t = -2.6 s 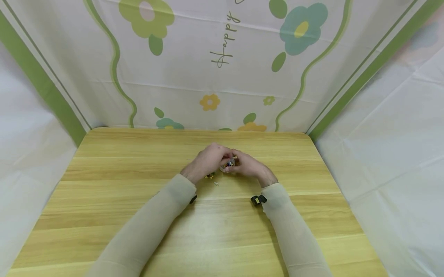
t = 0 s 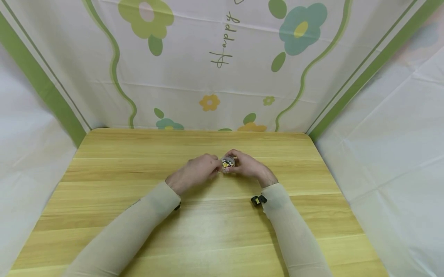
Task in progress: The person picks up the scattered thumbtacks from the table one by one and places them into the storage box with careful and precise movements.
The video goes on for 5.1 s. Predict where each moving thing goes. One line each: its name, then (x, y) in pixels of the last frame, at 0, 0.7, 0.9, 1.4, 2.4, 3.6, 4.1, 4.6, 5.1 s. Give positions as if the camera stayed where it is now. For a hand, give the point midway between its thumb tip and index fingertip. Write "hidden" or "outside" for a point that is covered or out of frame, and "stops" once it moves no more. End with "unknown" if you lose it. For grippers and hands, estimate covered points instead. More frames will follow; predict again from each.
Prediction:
small thumbtack: hidden hidden hidden hidden hidden hidden (214, 166) (219, 161) (224, 159)
left hand: (217, 174) (219, 164) (221, 163) (225, 162) (218, 165) unknown

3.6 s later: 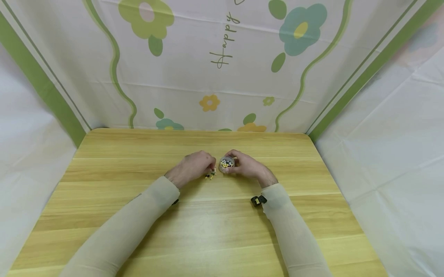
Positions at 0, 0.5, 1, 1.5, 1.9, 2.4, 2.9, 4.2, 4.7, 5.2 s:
small thumbtack: hidden (214, 166) (219, 161) (224, 159) (226, 161) hidden hidden hidden hidden hidden
small thumbtack: hidden hidden hidden hidden hidden hidden (214, 170) (214, 164) (219, 159) (224, 161)

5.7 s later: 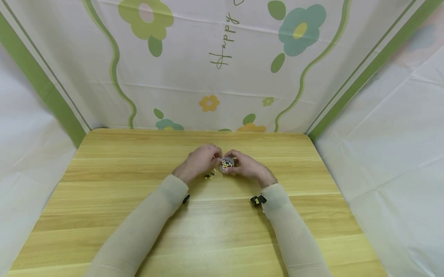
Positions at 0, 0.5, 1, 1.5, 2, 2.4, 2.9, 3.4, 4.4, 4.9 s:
small thumbtack: (214, 172) (214, 172) (214, 172) (214, 170) (215, 165) (217, 162) (222, 159) hidden hidden hidden
left hand: (219, 161) (214, 169) (215, 173) (216, 170) (216, 164) (217, 161) (222, 161) (227, 163) (213, 173) (208, 177)

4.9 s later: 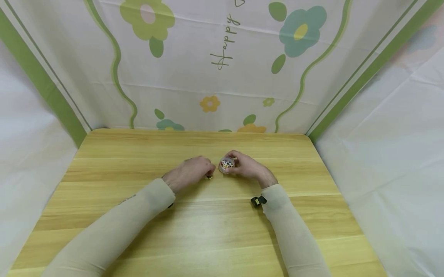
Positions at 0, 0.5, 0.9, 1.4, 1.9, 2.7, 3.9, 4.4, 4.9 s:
black thumbtack: (208, 177) (209, 177) (212, 174) (219, 165) (225, 161) hidden hidden hidden hidden
black thumbtack: hidden hidden hidden (210, 177) (210, 177) (210, 177) (212, 174) (216, 168) (221, 161)
left hand: (208, 177) (209, 179) (212, 175) (216, 166) (227, 164) (224, 169) (212, 176) (213, 170) (220, 162)

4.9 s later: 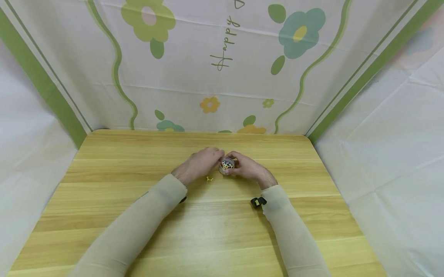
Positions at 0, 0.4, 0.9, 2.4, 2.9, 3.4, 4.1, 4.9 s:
yellow thumbtack: (207, 178) (207, 178) (207, 178) hidden (209, 177) (211, 171) (223, 161) hidden

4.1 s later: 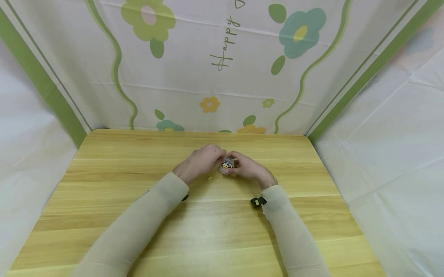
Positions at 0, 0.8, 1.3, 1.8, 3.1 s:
yellow thumbtack: (210, 178) (210, 178) (210, 178) hidden (225, 161)
left hand: (222, 162) (225, 165) (215, 176) unknown

